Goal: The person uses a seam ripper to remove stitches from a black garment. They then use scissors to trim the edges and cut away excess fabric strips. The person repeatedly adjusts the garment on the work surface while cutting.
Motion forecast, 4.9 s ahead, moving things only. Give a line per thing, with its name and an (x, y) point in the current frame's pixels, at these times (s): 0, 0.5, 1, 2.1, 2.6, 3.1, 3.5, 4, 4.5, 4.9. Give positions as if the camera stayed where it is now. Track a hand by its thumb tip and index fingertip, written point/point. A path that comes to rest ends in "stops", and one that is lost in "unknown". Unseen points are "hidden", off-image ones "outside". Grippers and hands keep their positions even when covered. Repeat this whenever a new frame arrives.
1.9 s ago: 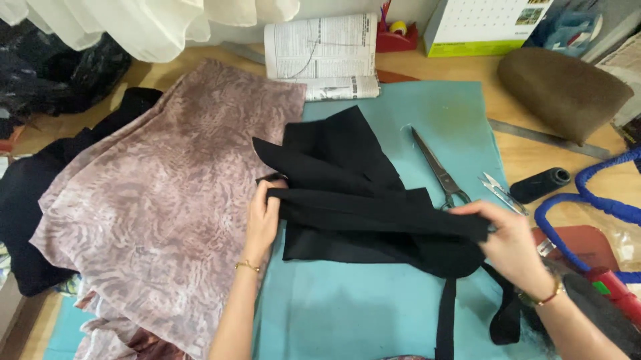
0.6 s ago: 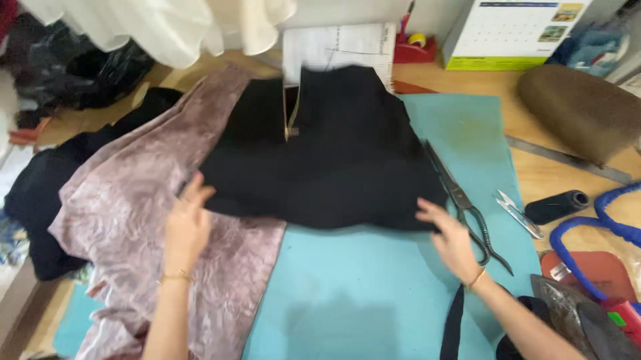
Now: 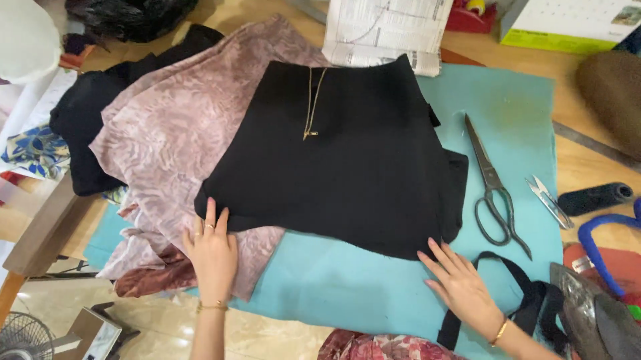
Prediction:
black garment with zipper: (335, 160) (341, 167) (355, 163) (363, 170) (374, 178) stops
large tailor's scissors: (492, 182) (492, 182) (492, 182) (492, 182) (499, 174) (508, 161) (548, 187) (576, 235) (537, 234) (533, 237)
left hand: (231, 236)/(230, 212) (345, 258)/(333, 245) (289, 223)/(291, 229) (363, 251)/(335, 235) (488, 284)/(469, 253) (486, 281)/(465, 257) stops
right hand: (429, 279)/(424, 252) (512, 220)/(514, 187) (464, 264)/(427, 247) (501, 286)/(462, 252) (512, 204)/(511, 166) (525, 196)/(526, 158) (586, 206)/(546, 188) (588, 242)/(544, 227) (565, 240)/(528, 231) (558, 249)/(529, 231)

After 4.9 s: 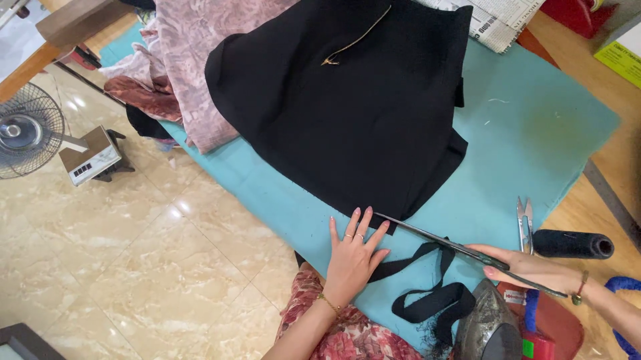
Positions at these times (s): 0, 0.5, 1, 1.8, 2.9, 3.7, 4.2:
large tailor's scissors: (469, 253) (470, 249) (446, 243) (428, 236) (416, 231) (389, 218) (371, 210)
left hand: (388, 250)/(387, 222) (372, 235)/(363, 205) (355, 226)/(345, 197) (321, 195)/(320, 173) (314, 195)/(311, 173) (284, 174)/(285, 153) (280, 171)/(284, 150)
right hand: (480, 271)/(472, 249) (475, 264)/(466, 254) (459, 253)/(445, 251) (441, 244)/(431, 253) (429, 237)/(426, 251) (399, 223)/(396, 238) (386, 214)/(380, 235)

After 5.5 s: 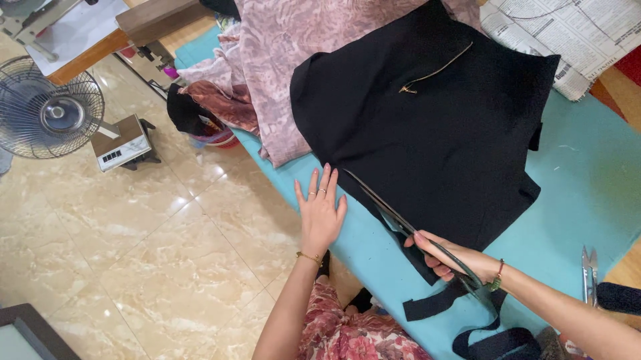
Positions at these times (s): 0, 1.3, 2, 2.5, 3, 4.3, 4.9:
black garment with zipper: (423, 128) (420, 136) (433, 126) (443, 116) (439, 115) (404, 133) (411, 136)
large tailor's scissors: (413, 232) (553, 207) (535, 188) stops
left hand: (342, 196)/(333, 170) (322, 156)/(311, 150) (420, 177)/(424, 172) (365, 84)/(388, 52) (372, 114)/(399, 94) (283, 158)/(298, 134) (311, 192)/(311, 157)
right hand: (419, 236)/(407, 249) (522, 224)/(550, 219) (406, 198)/(443, 153) (487, 185)/(492, 148) (501, 163)/(516, 144) (366, 246)/(379, 212) (338, 259)/(350, 212)

